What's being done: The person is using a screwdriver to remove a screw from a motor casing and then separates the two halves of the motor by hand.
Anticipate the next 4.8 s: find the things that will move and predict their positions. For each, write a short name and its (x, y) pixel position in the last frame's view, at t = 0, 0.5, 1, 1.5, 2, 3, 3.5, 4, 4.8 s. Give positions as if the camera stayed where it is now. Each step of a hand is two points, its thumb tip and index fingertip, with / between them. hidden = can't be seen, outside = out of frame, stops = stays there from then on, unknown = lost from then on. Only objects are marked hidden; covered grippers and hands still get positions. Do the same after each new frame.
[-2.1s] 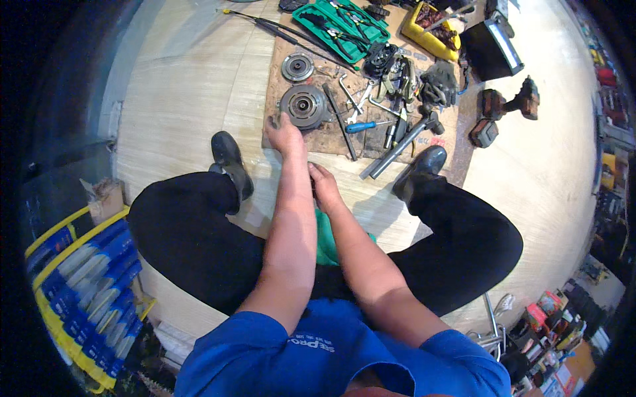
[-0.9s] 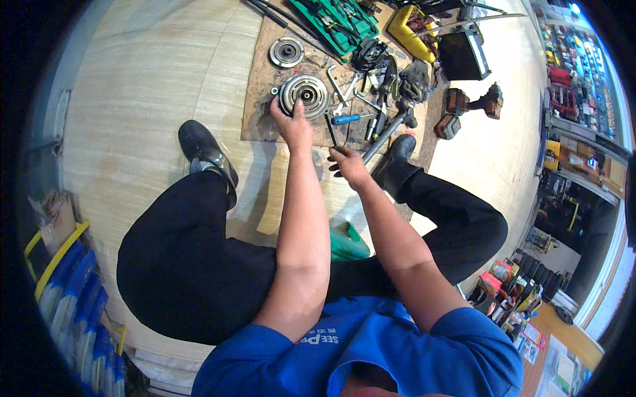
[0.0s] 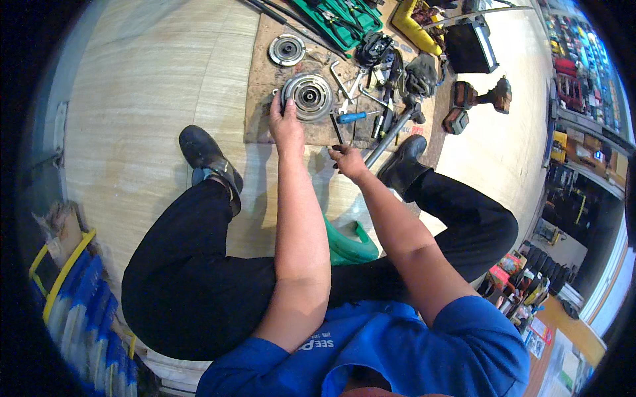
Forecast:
black-handled snap ring pliers: (354, 8) (354, 8) (354, 8) (354, 8) (354, 8) outside (367, 29) (415, 130) (353, 116)
left hand: (290, 99)/(281, 91) (288, 99)/(281, 91) (283, 101)/(274, 94) (279, 105)/(271, 98) (288, 104)/(278, 97) (297, 106)/(286, 96) (286, 106)/(261, 107) (403, 114)/(415, 115) (343, 99)/(364, 92)
right hand: (327, 149)/(331, 150) (354, 131)/(356, 132) (354, 115)/(356, 115) (341, 112)/(345, 111) (351, 48)/(360, 46) (350, 14)/(354, 13) (373, 42)/(378, 39) (427, 150)/(432, 127) (380, 140)/(379, 97)

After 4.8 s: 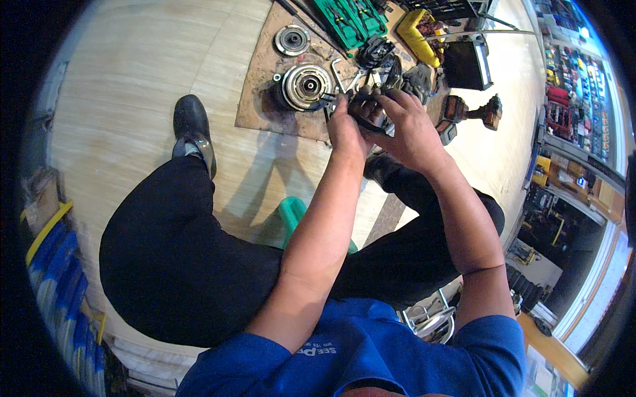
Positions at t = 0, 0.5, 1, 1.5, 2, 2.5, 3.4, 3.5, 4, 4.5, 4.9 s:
black-handled snap ring pliers: (353, 107) (346, 96) (350, 99) (349, 97) (344, 98) (338, 95) (336, 92) (333, 91) (337, 92) stops
right hand: (374, 135)/(379, 93) (354, 123)/(364, 80) (365, 129)/(372, 85) (365, 123)/(372, 87) (359, 123)/(368, 87) (343, 118)/(359, 91) (340, 107)/(353, 92) (339, 105)/(352, 89) (344, 108)/(352, 92) (353, 107)/(358, 89) (352, 105)/(357, 88)

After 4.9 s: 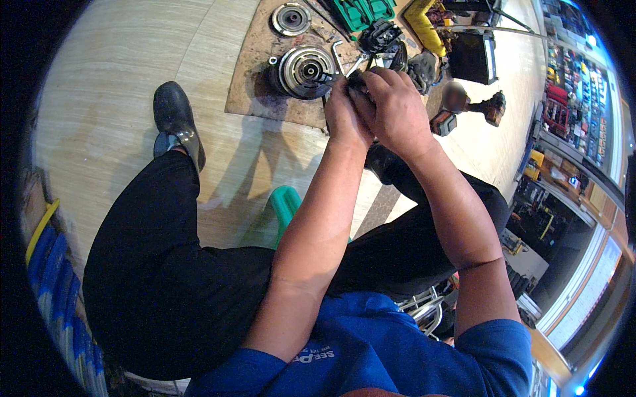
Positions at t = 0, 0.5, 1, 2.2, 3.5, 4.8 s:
right hand: (358, 97)/(365, 78) (352, 98)/(361, 82) (350, 99)/(356, 80) (355, 92)/(360, 82) (353, 96)/(360, 89) (349, 98)/(361, 96)

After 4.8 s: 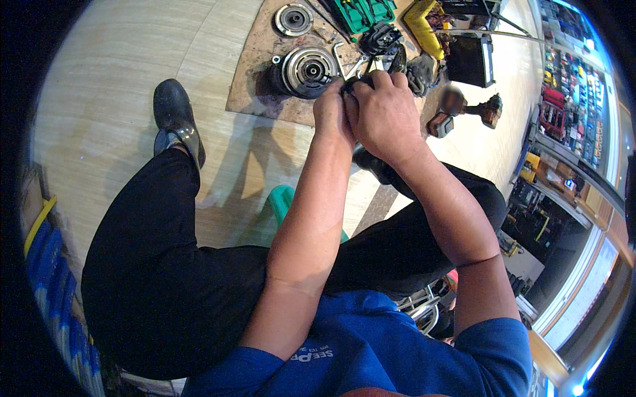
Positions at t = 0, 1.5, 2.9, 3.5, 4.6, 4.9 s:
left hand: (337, 78)/(356, 73) (338, 82)/(361, 78) (352, 75)/(364, 73) (350, 73)/(363, 67) (348, 78)/(355, 79) (348, 84)/(356, 87)
right hand: (351, 99)/(363, 97) (344, 109)/(358, 105) (363, 100)/(371, 93) (364, 92)/(371, 84) (356, 95)/(367, 95) (360, 105)/(367, 107)

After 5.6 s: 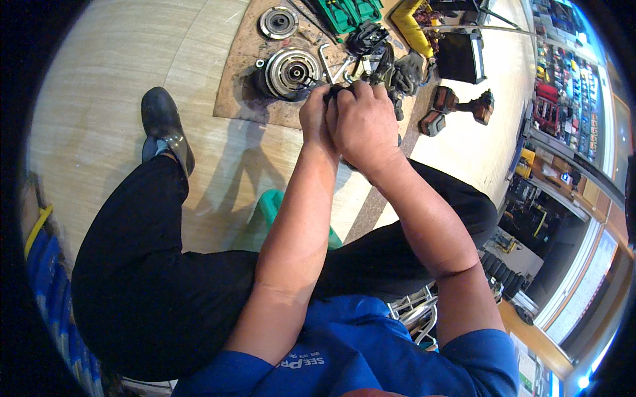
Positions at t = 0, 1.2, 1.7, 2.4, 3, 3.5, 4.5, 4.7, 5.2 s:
black-handled snap ring pliers: (328, 92) (324, 91) (325, 89) (325, 86) (324, 84) (329, 81) (322, 85) (333, 81) (326, 77)
left hand: (330, 83)/(338, 86) (320, 84)/(338, 85) (317, 84)/(338, 88) (319, 83)/(333, 88) (320, 83)/(336, 84) (325, 81)/(340, 80) (340, 87)/(350, 92) (356, 86)/(356, 92) (326, 69)/(345, 69)
right hand: (337, 108)/(346, 106) (322, 110)/(335, 106) (323, 110)/(333, 105) (326, 106)/(337, 101) (324, 104)/(336, 100) (334, 97)/(344, 94) (329, 93)/(340, 88) (331, 88)/(340, 80) (333, 86)/(345, 76)

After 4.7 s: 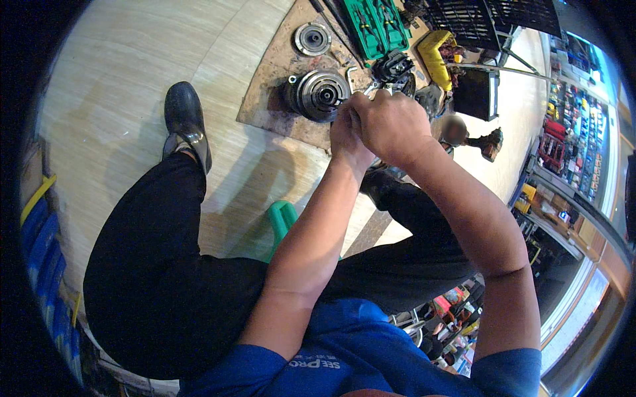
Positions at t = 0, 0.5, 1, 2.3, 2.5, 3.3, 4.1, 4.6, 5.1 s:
left hand: (375, 114)/(374, 119) (351, 96)/(370, 100) (352, 92)/(378, 89) (358, 93)/(374, 93) (357, 93)/(372, 93) (366, 86)/(382, 85) (356, 91)/(382, 89) (357, 82)/(387, 83) (361, 88)/(380, 84)
right hand: (354, 116)/(363, 109) (356, 115)/(368, 106) (357, 114)/(374, 111) (359, 115)/(371, 107) (359, 116)/(371, 108) (365, 116)/(369, 102) (380, 118)/(381, 106) (383, 106)/(386, 100) (381, 109)/(384, 101)

